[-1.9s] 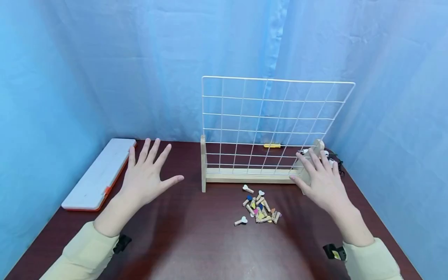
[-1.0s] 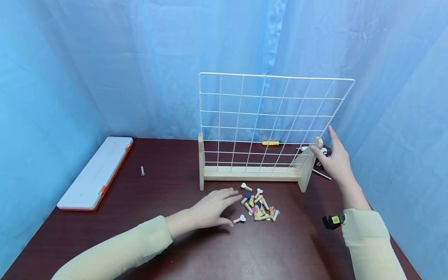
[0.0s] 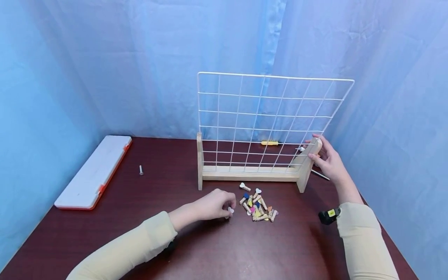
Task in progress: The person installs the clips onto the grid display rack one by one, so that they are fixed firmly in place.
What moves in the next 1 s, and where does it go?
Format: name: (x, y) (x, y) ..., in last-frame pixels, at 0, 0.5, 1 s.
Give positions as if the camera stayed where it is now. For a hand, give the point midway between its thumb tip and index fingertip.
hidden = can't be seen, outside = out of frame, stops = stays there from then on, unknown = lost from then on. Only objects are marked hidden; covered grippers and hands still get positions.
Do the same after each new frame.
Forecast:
white heart wooden clip: (230, 212) (203, 157) (193, 130)
left hand: (236, 209) (205, 154) (192, 128)

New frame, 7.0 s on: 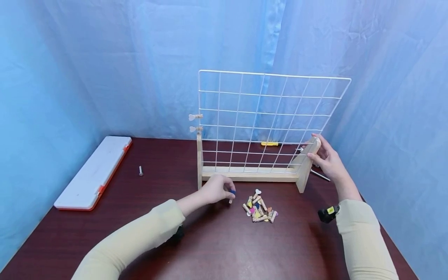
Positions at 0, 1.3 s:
navy heart wooden clip: (232, 196) (195, 101)
left hand: (238, 193) (194, 98)

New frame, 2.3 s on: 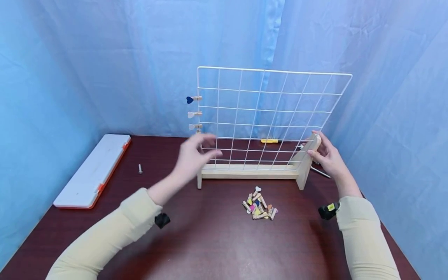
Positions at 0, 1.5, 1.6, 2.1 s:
white heart wooden clip: (247, 207) (234, 198) (230, 189) (196, 115)
left hand: (224, 145) (241, 197) (237, 188) (198, 114)

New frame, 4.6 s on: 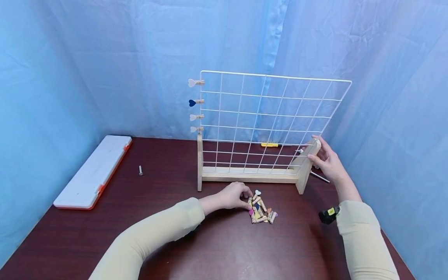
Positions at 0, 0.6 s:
yellow heart wooden clip: (250, 202) (239, 177)
left hand: (255, 201) (244, 178)

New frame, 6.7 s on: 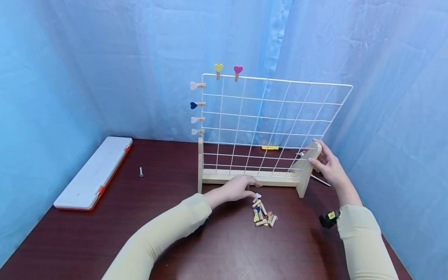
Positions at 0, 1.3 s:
white heart wooden clip: (257, 198) (259, 167)
left hand: (262, 190) (267, 164)

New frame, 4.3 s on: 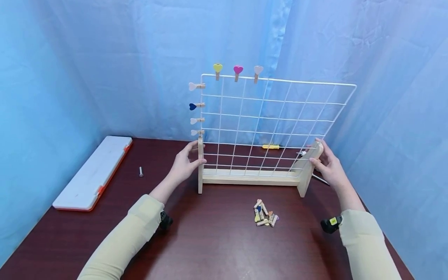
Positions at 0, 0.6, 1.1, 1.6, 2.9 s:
orange heart wooden clip: (271, 216) (271, 216) (271, 215) (272, 213) (287, 74)
right hand: (315, 149) (308, 173) (273, 210) (272, 206) (290, 66)

